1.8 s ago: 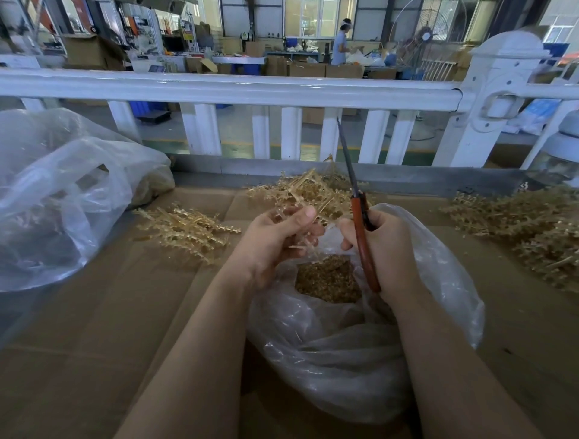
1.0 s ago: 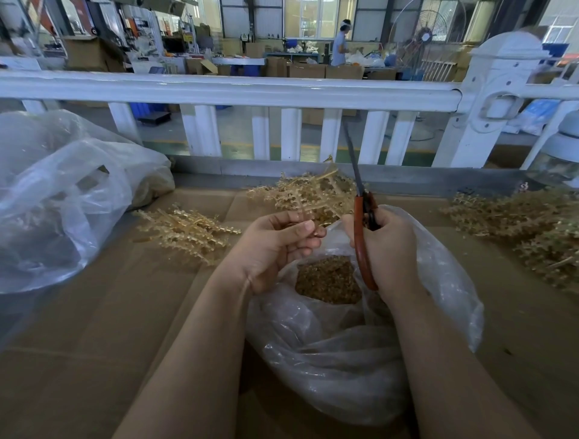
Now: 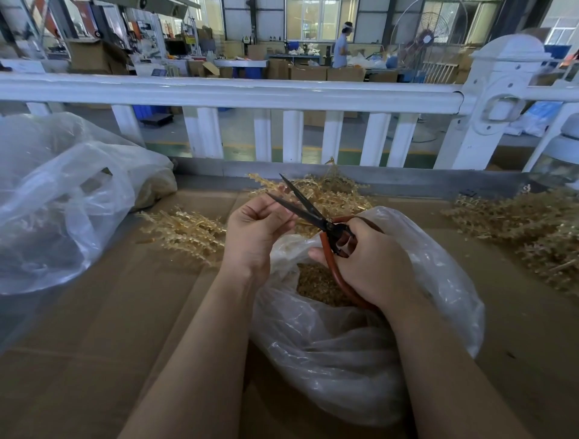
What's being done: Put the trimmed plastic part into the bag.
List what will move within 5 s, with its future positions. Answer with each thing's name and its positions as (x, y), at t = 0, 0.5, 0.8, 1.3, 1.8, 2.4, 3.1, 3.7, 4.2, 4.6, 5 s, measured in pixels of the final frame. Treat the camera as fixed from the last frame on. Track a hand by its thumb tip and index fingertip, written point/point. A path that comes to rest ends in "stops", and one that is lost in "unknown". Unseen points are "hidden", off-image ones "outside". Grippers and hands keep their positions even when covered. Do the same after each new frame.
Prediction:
red-handled scissors: (331, 231) (331, 229) (330, 228) (330, 228) (331, 227) (331, 227) (343, 215) (336, 222) (332, 226) stops
gold plastic sprig: (280, 193) (278, 193) (276, 193) (273, 193) (275, 193) (276, 193) (318, 224) (286, 196) (282, 190) stops
left hand: (291, 212)/(291, 204) (295, 211)/(294, 198) (294, 211)/(292, 197) (293, 209)/(292, 198) (293, 215)/(292, 207) (297, 215)/(293, 207) (325, 240)/(321, 231) (295, 205)/(296, 214) (294, 204)/(303, 204) (291, 207)/(296, 209) (291, 207)/(289, 216)
right hand: (310, 247)/(334, 232) (311, 244)/(335, 238) (309, 247)/(335, 243) (310, 244)/(338, 242) (311, 242)/(336, 241) (310, 244)/(336, 242) (325, 229)/(330, 235) (312, 237)/(335, 230) (311, 242)/(340, 240) stops

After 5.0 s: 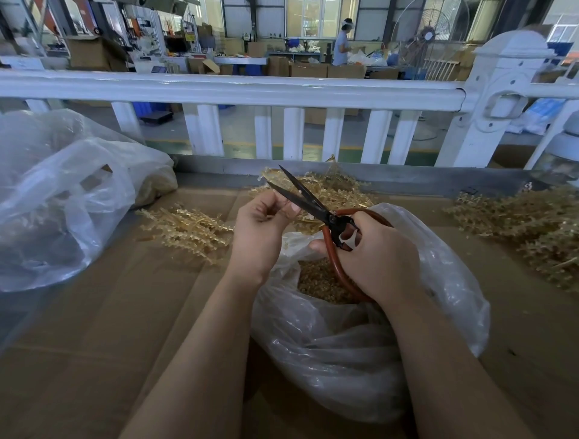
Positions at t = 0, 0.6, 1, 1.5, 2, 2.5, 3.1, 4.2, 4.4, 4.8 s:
red-handled scissors: (333, 222) (333, 223) (333, 223) (341, 212) (345, 209) (336, 220) (334, 222) stops
gold plastic sprig: (283, 188) (282, 187) (283, 187) (317, 215) (316, 220) (302, 199) (297, 199) (297, 200) (295, 200) (286, 199)
left hand: (293, 205)/(291, 214) (294, 203)/(290, 211) (294, 206)/(298, 211) (318, 225)/(317, 227) (318, 214)/(311, 225) (302, 208)/(306, 204) (294, 212)/(297, 211) (296, 210)/(297, 208) (292, 206)/(292, 204) (276, 193)/(284, 195)
right hand: (313, 240)/(341, 238) (312, 239)/(340, 241) (311, 241)/(337, 237) (324, 225)/(333, 235) (329, 225)/(332, 220) (312, 233)/(337, 232) (311, 238)/(343, 236) (312, 239)/(335, 234) (311, 240)/(340, 242) (311, 240)/(340, 244)

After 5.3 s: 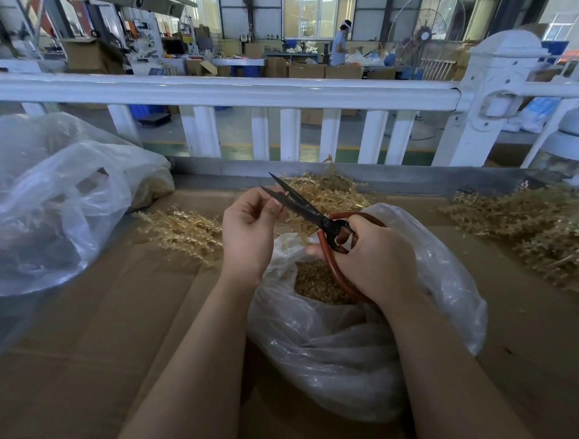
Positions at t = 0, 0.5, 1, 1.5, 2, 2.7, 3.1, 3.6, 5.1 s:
red-handled scissors: (327, 226) (329, 226) (328, 226) (341, 211) (370, 200) (343, 212) (330, 224) stops
gold plastic sprig: (282, 201) (285, 198) (284, 199) (295, 212) (322, 223) (277, 176) (270, 175) (267, 175) (273, 179)
left hand: (274, 201)/(283, 205) (281, 202)/(286, 208) (278, 199)/(286, 202) (281, 216)/(285, 213) (314, 228)/(322, 239) (287, 196)/(296, 195) (284, 199)/(293, 196) (283, 197)/(291, 194) (289, 199)/(297, 198)
right hand: (309, 243)/(335, 241) (309, 242)/(334, 240) (307, 244)/(327, 232) (328, 224)/(333, 233) (349, 214)/(348, 228) (322, 224)/(333, 232) (308, 240)/(329, 231) (308, 241)/(331, 236) (308, 240)/(332, 237)

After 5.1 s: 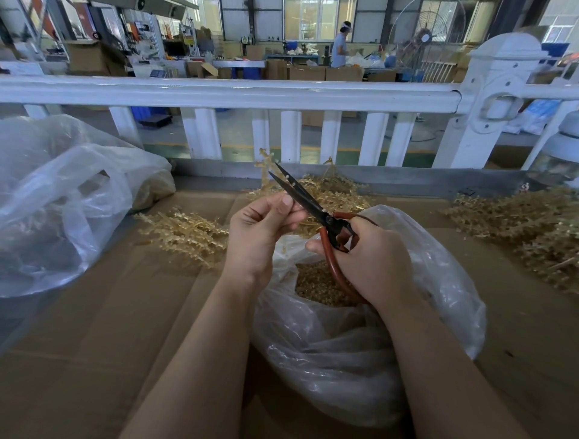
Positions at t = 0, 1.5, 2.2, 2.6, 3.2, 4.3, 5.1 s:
red-handled scissors: (330, 224) (342, 212) (349, 208) (340, 214) (329, 226) (328, 226) (338, 219)
gold plastic sprig: (274, 181) (319, 226) (310, 226) (297, 226) (290, 225) (294, 228) (288, 223)
left hand: (289, 201)/(297, 200) (319, 224)/(324, 225) (318, 216)/(318, 212) (298, 203)/(300, 208) (289, 205)/(293, 211) (298, 212)/(301, 220) (276, 194)/(279, 195)
right hand: (308, 242)/(332, 239) (324, 227)/(330, 232) (329, 229)/(330, 229) (315, 227)/(331, 229) (307, 243)/(334, 243) (309, 243)/(335, 244) (314, 237)/(340, 235)

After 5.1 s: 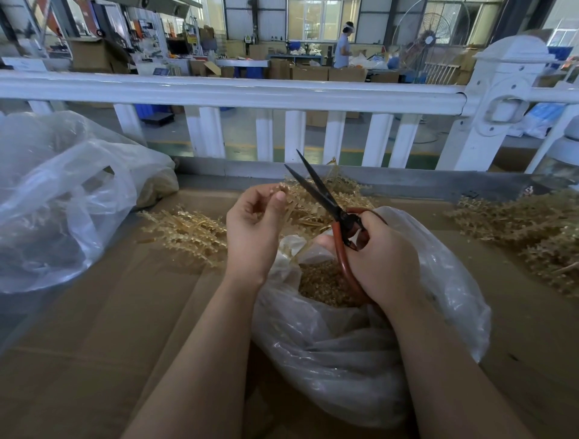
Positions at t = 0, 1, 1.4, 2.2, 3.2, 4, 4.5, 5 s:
red-handled scissors: (342, 220) (333, 228) (332, 228) (333, 228) (333, 226) (333, 226) (339, 217) (365, 202)
gold plastic sprig: (291, 223) (295, 235) (292, 235) (295, 234) (300, 234) (299, 236) (300, 237) (319, 218)
left hand: (280, 194)/(283, 195) (293, 211)/(302, 219) (290, 210)/(298, 214) (289, 200)/(299, 215) (297, 207)/(308, 221) (296, 206)/(312, 214) (289, 203)/(302, 214) (301, 198)/(289, 183)
right hand: (318, 237)/(343, 236) (312, 245)/(338, 240) (311, 246)/(338, 244) (311, 247)/(334, 242) (312, 245)/(331, 236) (311, 244)/(335, 242) (317, 233)/(333, 235) (336, 221)/(338, 228)

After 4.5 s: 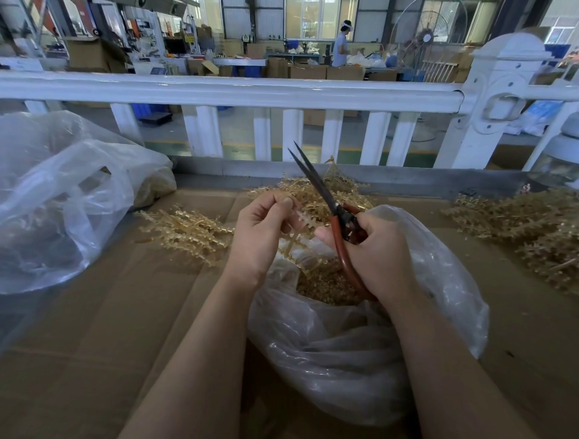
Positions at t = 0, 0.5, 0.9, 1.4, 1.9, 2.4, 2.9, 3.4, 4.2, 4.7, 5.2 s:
red-handled scissors: (337, 215) (363, 201) (392, 191) (388, 191) (386, 192) (380, 193) (329, 224) stops
gold plastic sprig: (298, 235) (317, 217) (338, 207) (331, 207) (331, 203) (318, 198) (272, 187) (272, 189) (270, 189) (271, 188) (272, 192)
left hand: (287, 202)/(300, 212) (299, 196)/(286, 182) (337, 234)/(335, 229) (338, 244)/(316, 229) (335, 227)/(338, 224) (318, 216)/(324, 219) (288, 194)/(286, 201) (284, 205)/(284, 206) (289, 203)/(284, 204) (286, 201)/(278, 204) (292, 208)/(290, 215)
right hand: (315, 231)/(332, 234) (335, 219)/(336, 226) (358, 203)/(349, 225) (356, 204)/(345, 225) (355, 205)/(349, 220) (353, 204)/(346, 218) (308, 240)/(329, 230) (307, 241)/(333, 232) (306, 244)/(330, 242) (307, 243)/(330, 237) (311, 241)/(335, 235)

